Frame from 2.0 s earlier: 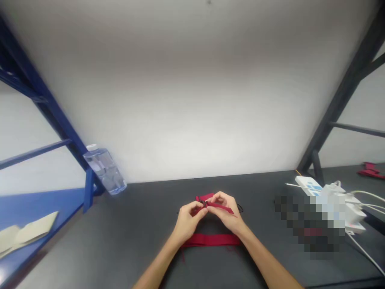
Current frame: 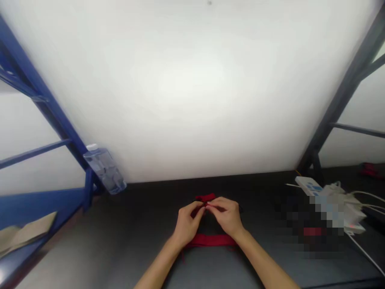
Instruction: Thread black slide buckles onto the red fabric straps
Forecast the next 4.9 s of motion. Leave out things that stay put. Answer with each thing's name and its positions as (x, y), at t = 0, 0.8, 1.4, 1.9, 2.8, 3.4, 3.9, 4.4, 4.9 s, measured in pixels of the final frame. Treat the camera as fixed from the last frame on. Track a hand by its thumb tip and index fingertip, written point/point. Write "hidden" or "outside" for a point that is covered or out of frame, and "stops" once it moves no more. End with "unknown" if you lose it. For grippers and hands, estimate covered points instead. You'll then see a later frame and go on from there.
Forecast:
red fabric strap: (209, 207) (207, 210) (208, 206) (194, 200) (202, 211) (208, 209) (211, 208) (198, 233) hidden
black slide buckle: hidden (204, 213) (200, 208) (187, 201) (201, 211) (186, 203) (176, 197) (179, 202) hidden
black loop buckle: hidden (210, 200) (218, 199) hidden hidden hidden hidden hidden hidden
left hand: (206, 208)/(209, 209) (205, 213)/(207, 213) (199, 207)/(199, 210) (187, 199)/(185, 203) (200, 211)/(199, 214) (209, 218)/(209, 205) (180, 200)/(178, 193) (182, 206)/(183, 198) (184, 206)/(186, 199)
right hand: (209, 206)/(206, 207) (213, 201)/(214, 205) (215, 201)/(217, 197) unknown

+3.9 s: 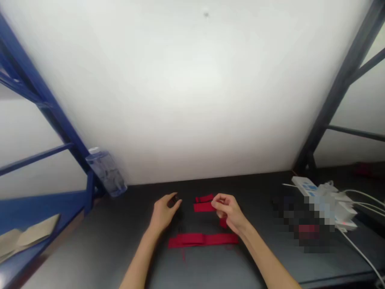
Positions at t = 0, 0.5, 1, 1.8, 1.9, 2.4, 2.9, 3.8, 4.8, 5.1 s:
red fabric strap: (211, 208) (199, 233) hidden hidden hidden hidden hidden hidden hidden hidden
red fabric strap: (205, 198) (205, 198) (205, 198) (205, 205) (207, 205) (206, 207) (206, 202) stops
black slide buckle: (197, 199) (197, 199) (197, 199) hidden hidden hidden (207, 201) hidden (208, 199) (207, 203)
left hand: (181, 201)/(179, 194) (183, 207)/(184, 199) (185, 206)/(186, 200) (203, 203)/(204, 198) (205, 203)/(204, 196) (207, 209)/(205, 197) (200, 205)/(206, 200) (204, 207)/(204, 198) (203, 205)/(203, 206) (204, 205)/(205, 206)
right hand: (212, 204)/(216, 207) (200, 236)/(206, 235) (202, 217)/(202, 213) (202, 206)/(202, 209) (202, 207)/(202, 209) (204, 204)/(206, 199) (208, 206)/(208, 200) (213, 200)/(209, 202) (211, 204)/(206, 196) (208, 210)/(205, 200)

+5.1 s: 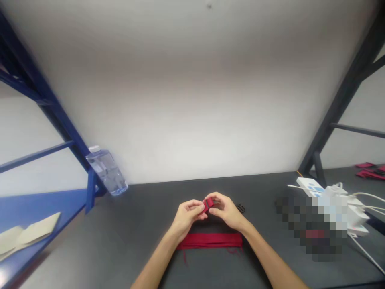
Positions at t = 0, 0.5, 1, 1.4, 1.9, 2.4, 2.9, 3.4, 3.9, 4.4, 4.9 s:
left hand: (205, 206)/(205, 207) (204, 207)/(203, 195) (206, 211)/(203, 198) (207, 214)/(198, 205) (208, 213)/(201, 206) (206, 208)/(200, 204) (206, 209)/(201, 202) (206, 208)/(207, 211) (206, 207)/(207, 208) stops
right hand: (209, 211)/(206, 200) (212, 207)/(211, 197) (208, 216)/(206, 204) (208, 221)/(204, 208) (207, 222)/(204, 209) (208, 208)/(206, 199) (209, 210)/(208, 198) (213, 200)/(214, 197) (213, 205)/(213, 206) (212, 207)/(211, 205) (211, 205)/(209, 205)

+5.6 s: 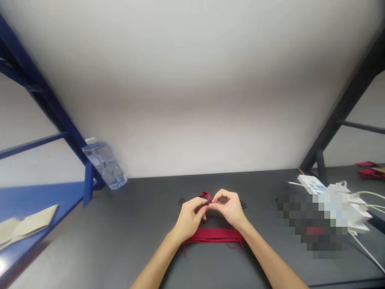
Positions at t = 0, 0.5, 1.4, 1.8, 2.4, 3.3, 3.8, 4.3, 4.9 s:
red fabric strap: (207, 198) (210, 208) (210, 198) (210, 199) (196, 193) (200, 200) (208, 201) (214, 196) (225, 196)
black slide buckle: hidden hidden (201, 199) (202, 201) (187, 195) (196, 199) (205, 201) (186, 188) (184, 202)
black loop buckle: (210, 201) (211, 197) (213, 193) hidden hidden (234, 192) hidden hidden hidden
left hand: (209, 206)/(211, 210) (212, 211)/(213, 211) (200, 199)/(198, 203) (200, 201)/(198, 205) (187, 193)/(187, 197) (195, 199)/(195, 204) (210, 209)/(209, 197) (189, 192)/(187, 184) (186, 212)/(187, 198)
right hand: (209, 205)/(214, 203) (214, 199)/(215, 204) (216, 199)/(217, 191) (223, 189)/(222, 187) (232, 189)/(227, 188) (234, 188)/(229, 188) (211, 202)/(215, 208) (224, 192)/(230, 200) (226, 189)/(232, 197)

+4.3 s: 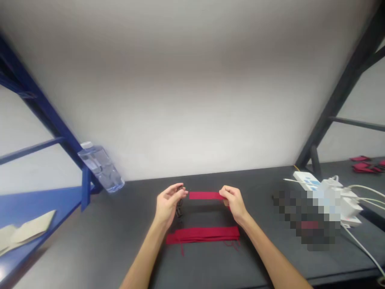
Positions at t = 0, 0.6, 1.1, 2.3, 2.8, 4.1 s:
red fabric strap: (211, 196) (220, 195) (219, 196) (195, 212) (209, 229) hidden
black slide buckle: (183, 189) (181, 203) hidden hidden hidden hidden
left hand: (185, 193)/(183, 185) (183, 212)/(184, 199) (179, 216)/(183, 198) (193, 220)/(194, 207) (194, 236)/(197, 222) (190, 246)/(191, 238)
right hand: (220, 192)/(226, 199) (221, 189)/(227, 197) (220, 190)/(226, 198) (204, 212)/(206, 213) (220, 228)/(218, 217) (230, 251)/(225, 233)

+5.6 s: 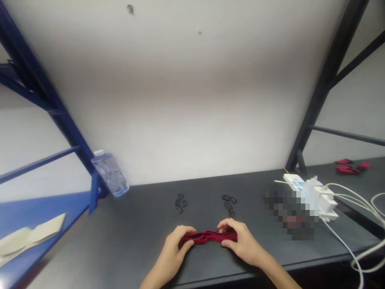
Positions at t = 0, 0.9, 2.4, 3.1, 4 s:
left hand: (192, 241)/(196, 235) (196, 241)/(201, 238) (181, 237)/(190, 231) (188, 241)/(193, 237) (186, 240)/(190, 239)
right hand: (225, 243)/(220, 231) (220, 239)/(217, 239) (233, 236)/(232, 230) (235, 232)/(235, 230) (235, 231)/(236, 230)

